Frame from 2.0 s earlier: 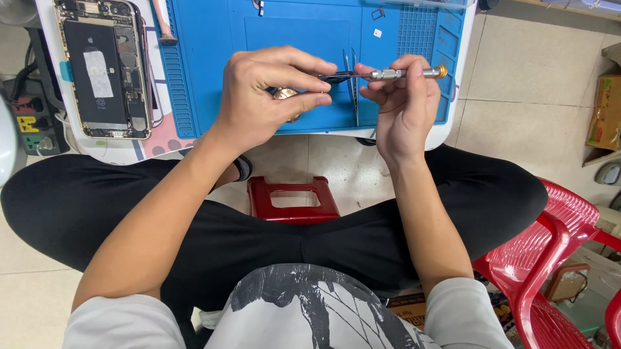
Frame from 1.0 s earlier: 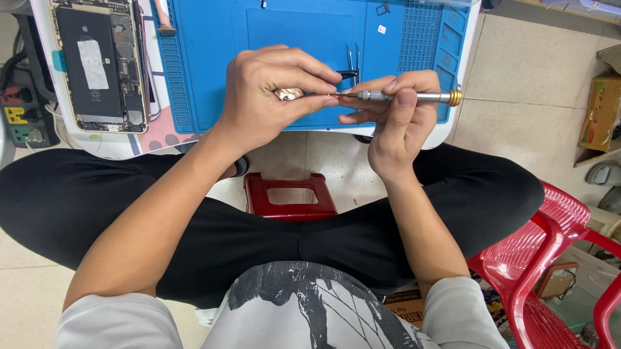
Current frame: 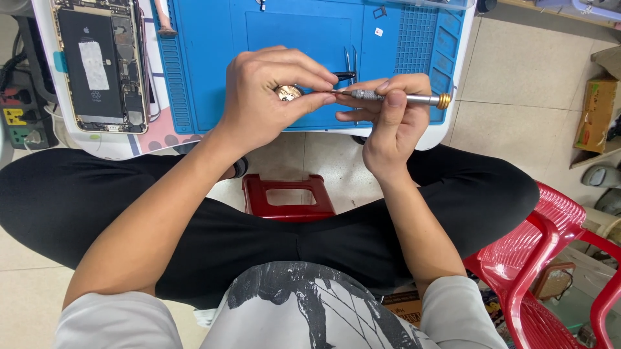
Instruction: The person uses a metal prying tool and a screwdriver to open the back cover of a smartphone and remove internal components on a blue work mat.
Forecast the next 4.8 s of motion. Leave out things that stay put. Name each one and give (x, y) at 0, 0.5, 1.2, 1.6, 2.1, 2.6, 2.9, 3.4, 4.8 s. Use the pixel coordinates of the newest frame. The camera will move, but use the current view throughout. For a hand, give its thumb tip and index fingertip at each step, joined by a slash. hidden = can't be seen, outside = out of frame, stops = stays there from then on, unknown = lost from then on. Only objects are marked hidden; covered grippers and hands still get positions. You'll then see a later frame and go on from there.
silver precision screwdriver with gold cap: (394, 97) (392, 96) (394, 94) (394, 96) (393, 97) (395, 96) (395, 96) (393, 97) (360, 85)
left hand: (340, 92)/(335, 90) (339, 95)/(332, 88) (335, 89)/(331, 89) (332, 89)/(331, 89) (333, 89)/(331, 91) (335, 90)/(332, 89) (336, 92)/(332, 89) (336, 91)/(332, 90) (292, 71)/(320, 72)
right hand: (396, 92)/(386, 89) (396, 89)/(384, 88) (398, 89)/(387, 88) (396, 91)/(384, 89) (395, 90)/(384, 90) (398, 90)/(385, 90) (398, 92)/(386, 91) (395, 93)/(383, 91) (353, 80)/(346, 83)

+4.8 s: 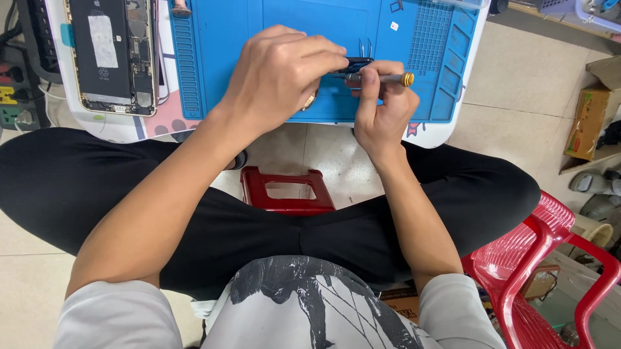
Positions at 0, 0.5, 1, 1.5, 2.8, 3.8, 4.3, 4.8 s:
silver precision screwdriver with gold cap: (378, 78) (369, 74) (367, 72) (364, 71) (351, 67) (355, 39) (347, 58) (356, 56)
black smartphone: (347, 65) (340, 63) (339, 61) (339, 60) (332, 63) stops
left hand: (310, 60)/(339, 63) (323, 74)/(327, 54) (307, 52)/(314, 59) (306, 48)/(315, 57) (311, 48)/(318, 54) (316, 66)/(315, 48) (317, 72)/(314, 51) (318, 69)/(322, 48)
right hand: (373, 72)/(363, 75) (361, 67)/(357, 71) (358, 66)/(355, 71) (355, 66)/(353, 69) (351, 53)/(346, 42) (329, 40)/(345, 36) (342, 51)/(347, 49) (359, 49)/(355, 48)

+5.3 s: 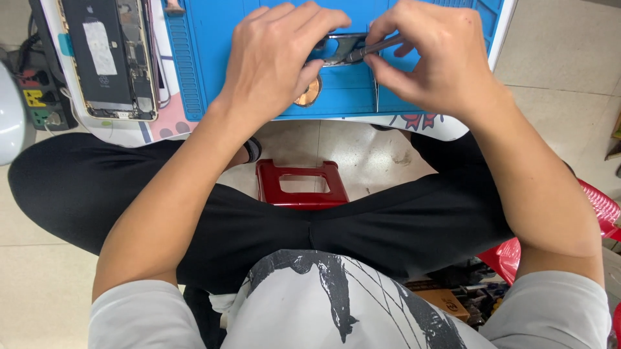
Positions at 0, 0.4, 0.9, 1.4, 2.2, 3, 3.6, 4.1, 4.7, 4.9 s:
silver precision screwdriver with gold cap: (378, 47) (396, 47) (392, 56) (390, 56) (396, 54) (394, 55) stops
left hand: (325, 63)/(340, 26) (333, 80)/(322, 65) (343, 78)/(330, 70) (346, 82)/(331, 67) (340, 74)/(330, 73) (339, 73)/(329, 70) (340, 72)/(326, 73) (339, 73)/(328, 71) (339, 71)/(327, 71) (340, 76)/(329, 71)
right hand: (373, 50)/(378, 46) (380, 58)/(400, 42) (377, 63)/(398, 50) stops

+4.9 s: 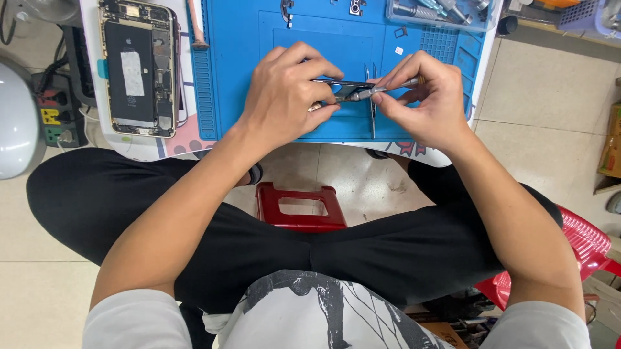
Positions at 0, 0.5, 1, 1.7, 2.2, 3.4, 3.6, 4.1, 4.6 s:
silver precision screwdriver with gold cap: (383, 88) (387, 87) (389, 88) (388, 88) (388, 88) (361, 94) stops
left hand: (340, 104)/(330, 99) (342, 103)/(330, 98) (344, 102)/(331, 98) (345, 102)/(330, 104) (346, 101)/(329, 102) (312, 86)/(306, 101) (312, 88)/(310, 98) (308, 85)/(306, 100) (309, 81)/(302, 104)
right hand: (373, 94)/(391, 87) (376, 90)/(394, 86) (375, 91)/(396, 87) (376, 90)/(398, 87) (376, 90)/(397, 87) (365, 88)/(359, 93) (359, 86)/(354, 93) stops

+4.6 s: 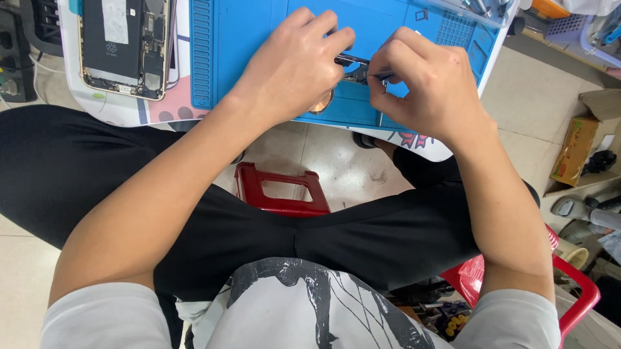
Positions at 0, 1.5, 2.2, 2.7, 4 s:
silver precision screwdriver with gold cap: (382, 76) (399, 70) (397, 73) (396, 73) (422, 102)
left hand: (325, 56)/(314, 81) (347, 89)/(334, 74) (346, 89)/(333, 71) (345, 86)/(332, 72) (345, 64)/(337, 75)
right hand: (384, 67)/(380, 75) (387, 73)/(395, 73) (387, 74)/(394, 75) (386, 74)/(394, 74) (401, 91)/(414, 102)

